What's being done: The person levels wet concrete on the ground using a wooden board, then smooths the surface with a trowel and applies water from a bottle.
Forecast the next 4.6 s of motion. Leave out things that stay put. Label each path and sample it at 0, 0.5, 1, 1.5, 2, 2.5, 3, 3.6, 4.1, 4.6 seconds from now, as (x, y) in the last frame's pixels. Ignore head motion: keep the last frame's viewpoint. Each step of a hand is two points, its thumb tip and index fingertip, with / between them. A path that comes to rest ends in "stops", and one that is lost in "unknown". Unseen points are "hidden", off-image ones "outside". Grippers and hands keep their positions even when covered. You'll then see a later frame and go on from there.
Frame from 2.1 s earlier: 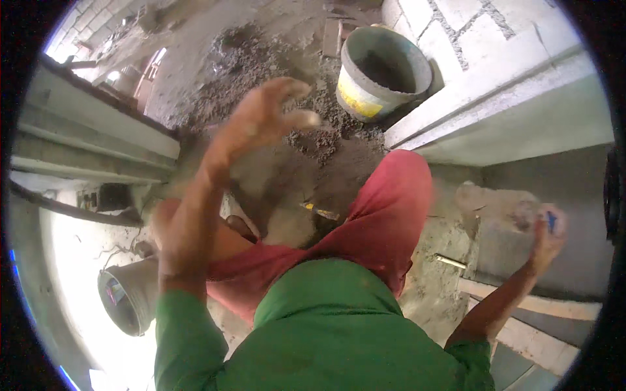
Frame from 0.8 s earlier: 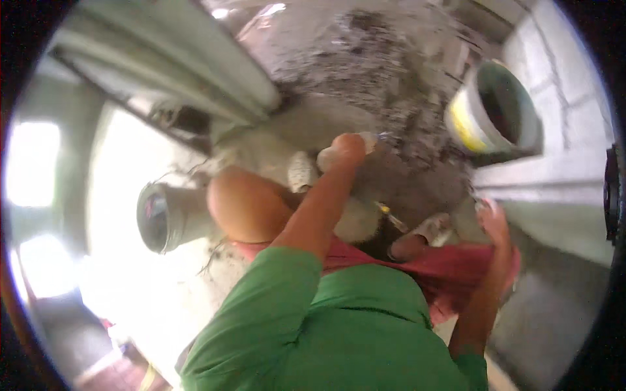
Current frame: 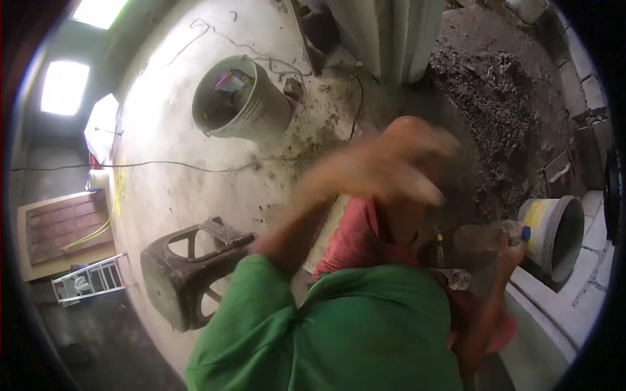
clear plastic bottle with blue cap: (487, 237) (478, 236) (460, 235) (459, 239) stops
rectangular wooden float trowel: (558, 176) (558, 176) (558, 176) (558, 176) (558, 176) (558, 176) (556, 169) (569, 170) (570, 193) (537, 203)
narrow wooden board: (326, 235) (348, 195) hidden hidden hidden (316, 200) stops
left hand: (425, 178)/(439, 151) (345, 228)/(335, 204) (340, 182)/(331, 164) (484, 91)/(477, 53) outside unknown
right hand: (504, 230)/(517, 222) (482, 238)/(495, 235) (464, 237)/(479, 236) (469, 245)/(489, 242) (528, 175)/(531, 182) (550, 187)/(551, 195) (549, 174)/(548, 178) (550, 205)/(548, 200) (533, 221)/(538, 215) (530, 220)/(529, 220)

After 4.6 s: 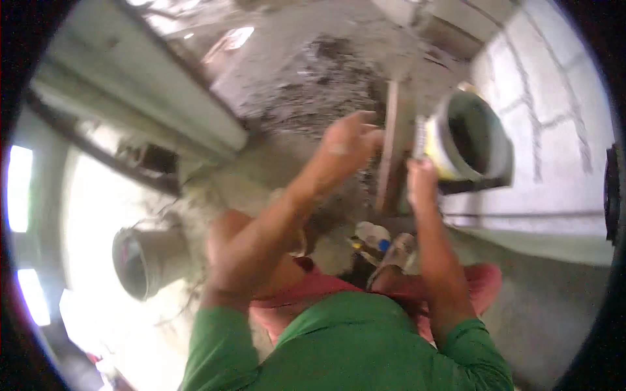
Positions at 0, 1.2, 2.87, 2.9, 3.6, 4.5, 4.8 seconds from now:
clear plastic bottle with blue cap: (372, 237) (372, 237) (366, 219) (365, 218) (326, 177) (332, 173) (342, 173)
rectangular wooden float trowel: (398, 147) (229, 152) (416, 195) (417, 201) (402, 203) (401, 214) (408, 213)
left hand: (380, 138)/(371, 127) (227, 151)/(220, 149) (367, 229)/(365, 208) (363, 226)/(359, 204) (317, 181)/(309, 148) (337, 171)/(305, 142) (360, 170)/(316, 144)
right hand: (410, 162)/(410, 161) (506, 183)/(506, 173) (420, 207)/(426, 214) (419, 216)/(426, 222) (399, 214)/(406, 215) (400, 231)/(403, 227) (408, 229)/(410, 225)

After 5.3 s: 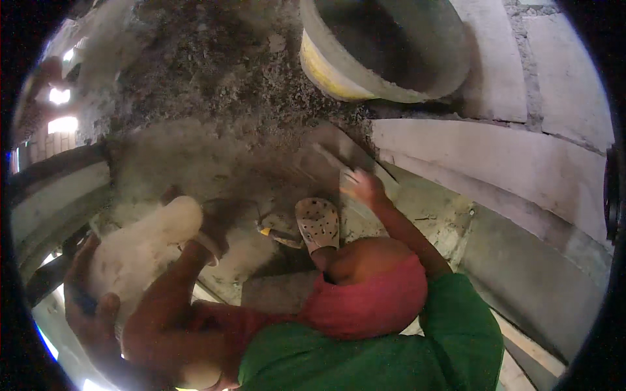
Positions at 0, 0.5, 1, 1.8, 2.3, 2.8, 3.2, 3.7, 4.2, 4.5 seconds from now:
clear plastic bottle with blue cap: (142, 249) (154, 250) (138, 250) (135, 264) (149, 262) (136, 271) (149, 268) (157, 253) (159, 254) (170, 258)
rectangular wooden float trowel: (342, 166) (308, 148) (364, 176) (311, 164) (304, 157) (353, 181) (280, 136) (292, 155) (380, 199) (309, 153)
left hand: (109, 297)/(82, 248) (142, 289)/(96, 247) (121, 295)/(87, 244) (121, 305)/(93, 259) (131, 317)/(97, 260) (124, 318)/(93, 264) (135, 323)/(104, 261) (137, 298)/(99, 245) (148, 294)/(111, 242) (144, 309)/(109, 254)
right hand: (346, 188)/(351, 174) (309, 156)/(317, 154) (367, 185)/(372, 185) (309, 171)/(317, 167) (300, 168)/(310, 164) (355, 195)/(362, 188) (280, 143)/(289, 140) (290, 161)/(299, 159) (377, 209)/(385, 201) (311, 162)/(320, 160)

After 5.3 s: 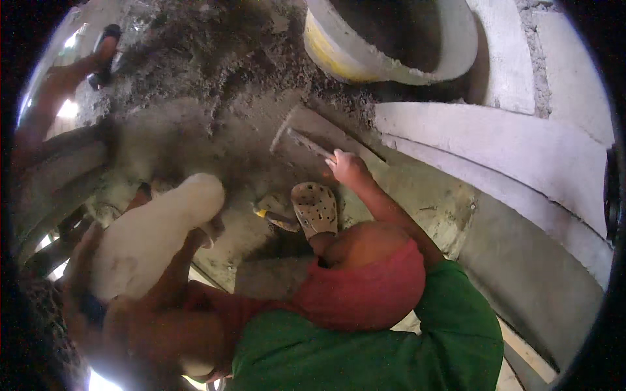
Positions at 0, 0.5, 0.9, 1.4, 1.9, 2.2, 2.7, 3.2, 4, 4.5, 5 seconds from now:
clear plastic bottle with blue cap: (152, 238) (148, 234) (142, 238) (139, 244) (118, 227) (124, 196) (119, 199) (112, 205) (112, 205) (112, 205) (100, 189)
rectangular wooden float trowel: (326, 150) (323, 143) (371, 187) (316, 146) hidden hidden hidden hidden (268, 140) (333, 147) (332, 140)
left hand: (130, 287)/(96, 228) (133, 280)/(92, 227) (123, 293)/(87, 230) (117, 298)/(81, 237) (88, 268)/(68, 229) (101, 210)/(91, 199) (109, 210)/(102, 201) (173, 237)/(166, 226) (168, 301)/(154, 273) (140, 231)/(122, 215) (121, 181)/(118, 177)
right hand: (327, 161)/(338, 158) (322, 155)/(334, 152) (373, 203)/(385, 202) (317, 155)/(328, 152) unknown

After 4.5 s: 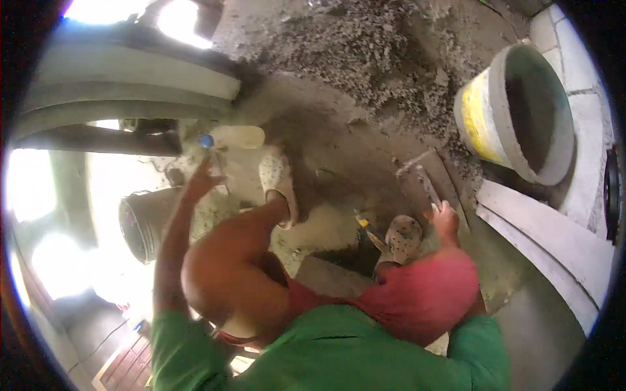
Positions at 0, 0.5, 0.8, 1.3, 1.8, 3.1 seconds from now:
clear plastic bottle with blue cap: (234, 138) (223, 118) (208, 136) (234, 142) (211, 137) (168, 189)
rectangular wooden float trowel: (430, 194) (431, 188) (431, 188) (432, 188) (390, 159) (293, 130)
left hand: (225, 178)/(212, 155) (240, 125)/(235, 119) (218, 155)/(208, 142) (228, 153)/(230, 148) (215, 153)/(208, 143) (190, 185)/(180, 184)
right hand: (433, 204)/(441, 207) (435, 202)/(443, 203) (436, 201)/(445, 204) (436, 204)/(447, 201) (396, 172)/(402, 166) (287, 139)/(292, 122)

